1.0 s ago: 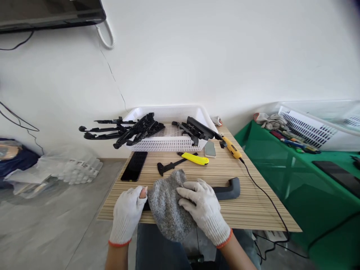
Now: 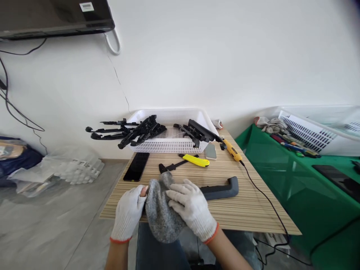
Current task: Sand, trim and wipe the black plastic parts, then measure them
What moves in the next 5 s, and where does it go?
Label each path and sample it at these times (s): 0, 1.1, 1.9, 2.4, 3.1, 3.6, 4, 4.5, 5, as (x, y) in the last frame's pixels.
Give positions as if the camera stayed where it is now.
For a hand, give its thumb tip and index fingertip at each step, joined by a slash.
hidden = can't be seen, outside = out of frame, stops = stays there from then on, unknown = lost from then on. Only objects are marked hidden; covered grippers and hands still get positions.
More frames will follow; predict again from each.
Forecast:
long black plastic part: (181, 197) (177, 194) (177, 197) (177, 194) (169, 197) (166, 198) (182, 194) (172, 199) (179, 194)
grey cloth: (164, 208) (175, 202) (207, 198) (164, 207) (191, 198) (185, 199) (151, 212) (198, 200) (156, 211)
right hand: (169, 200)/(165, 194) (183, 196)/(179, 188) (213, 190)/(209, 183) (165, 201)/(164, 195) (198, 190)/(194, 183) (191, 192)/(186, 185) (148, 206)/(147, 201) (208, 190)/(198, 185) (162, 200)/(158, 195)

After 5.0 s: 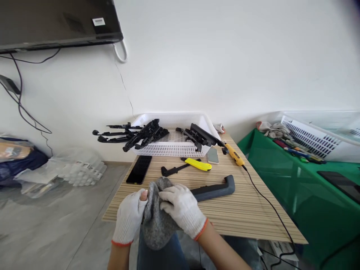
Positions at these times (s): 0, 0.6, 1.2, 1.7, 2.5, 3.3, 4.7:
long black plastic part: (181, 197) (170, 202) (174, 202) (181, 198) (180, 200) (170, 200) (178, 207)
grey cloth: (158, 214) (193, 203) (200, 204) (165, 212) (216, 202) (193, 202) (189, 215)
right hand: (164, 204)/(160, 198) (203, 194)/(196, 186) (191, 197)/(186, 191) (150, 209)/(153, 205) (206, 191)/(203, 186) (183, 196)/(181, 186) (181, 209)/(177, 198)

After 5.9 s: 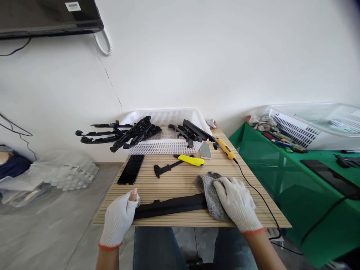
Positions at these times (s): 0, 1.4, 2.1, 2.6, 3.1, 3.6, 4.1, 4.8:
long black plastic part: (175, 205) (176, 213) (177, 211) (178, 205) stops
grey cloth: (214, 196) (219, 192) (220, 192) (226, 198) (227, 195) (224, 199) (224, 201) (229, 190)
left hand: (136, 191)/(135, 207) (135, 200)/(136, 198) (172, 214)/(164, 201) (175, 209)/(161, 201) (174, 209)/(161, 202) (175, 209)/(162, 201) (176, 211)/(162, 202) (175, 207)/(161, 202)
right hand: (218, 182)/(216, 184) (224, 177)/(227, 194) (225, 177)/(226, 193) (228, 180)/(229, 189) (232, 178)/(231, 187) (229, 182)/(230, 189) (229, 182)/(231, 191) (238, 179)/(232, 184)

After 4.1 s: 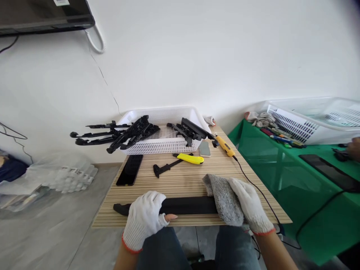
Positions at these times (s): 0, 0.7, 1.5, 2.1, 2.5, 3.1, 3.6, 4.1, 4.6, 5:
long black plastic part: (178, 205) (178, 203) (178, 204) (178, 203) (175, 201) (173, 200) (170, 206) (173, 204) (175, 202) (175, 206)
grey cloth: (225, 200) (230, 188) (223, 197) (225, 193) (213, 201) (212, 201) (185, 210) (166, 211) (143, 211) (141, 217)
left hand: (176, 211)/(162, 202) (175, 207)/(161, 202) (176, 209)/(161, 202) (175, 208)/(161, 202) (175, 206)/(160, 202) (174, 206)/(160, 202) (153, 206)/(148, 196) (118, 203)/(118, 207) (115, 205)/(120, 204) (116, 212)/(120, 206)
right hand: (229, 180)/(231, 189) (239, 176)/(233, 182) (226, 180)/(228, 188) (231, 177)/(228, 182) (212, 189)/(208, 179) (205, 194)/(199, 184) (176, 204)/(172, 196) (155, 208)/(155, 199) (128, 214)/(129, 212) (125, 215)/(128, 215)

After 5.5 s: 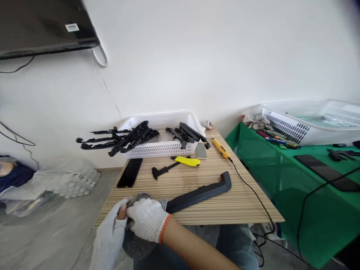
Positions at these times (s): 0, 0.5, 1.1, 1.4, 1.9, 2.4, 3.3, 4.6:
grey cloth: (141, 225) (144, 224) (136, 212) (144, 206) (133, 219) (162, 210) (148, 215) (165, 214)
left hand: (125, 207)/(127, 202) (125, 205)/(127, 203) (121, 208)/(123, 201) (129, 206)/(132, 202) (126, 213)/(128, 214) (129, 212)/(135, 214) stops
right hand: (128, 223)/(130, 216) (130, 224)/(129, 220) (133, 199)/(130, 201) (146, 185)/(145, 192) (126, 221)/(127, 212) (162, 211)/(159, 198) (145, 217)/(147, 206) (167, 211)/(162, 204)

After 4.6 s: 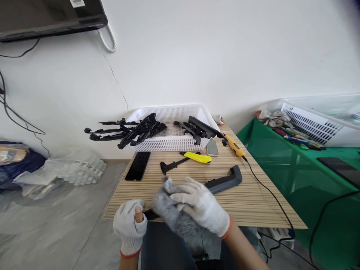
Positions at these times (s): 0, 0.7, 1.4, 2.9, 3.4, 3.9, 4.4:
long black plastic part: (187, 197) (188, 195) (186, 199) (189, 200) (185, 200) (186, 198) (185, 190)
grey cloth: (175, 210) (157, 217) (216, 195) (174, 212) (208, 199) (228, 190) (223, 187)
left hand: (137, 206)/(143, 206) (136, 206)/(141, 205) (137, 206)/(143, 205) (136, 207)/(143, 206) (135, 207)/(142, 205) (136, 205)/(142, 204) (145, 196)/(145, 192)
right hand: (177, 207)/(171, 200) (153, 216)/(150, 206) (216, 184)/(212, 178) (170, 209)/(170, 201) (207, 190)/(204, 181) (228, 181)/(227, 172) (222, 178)/(220, 168)

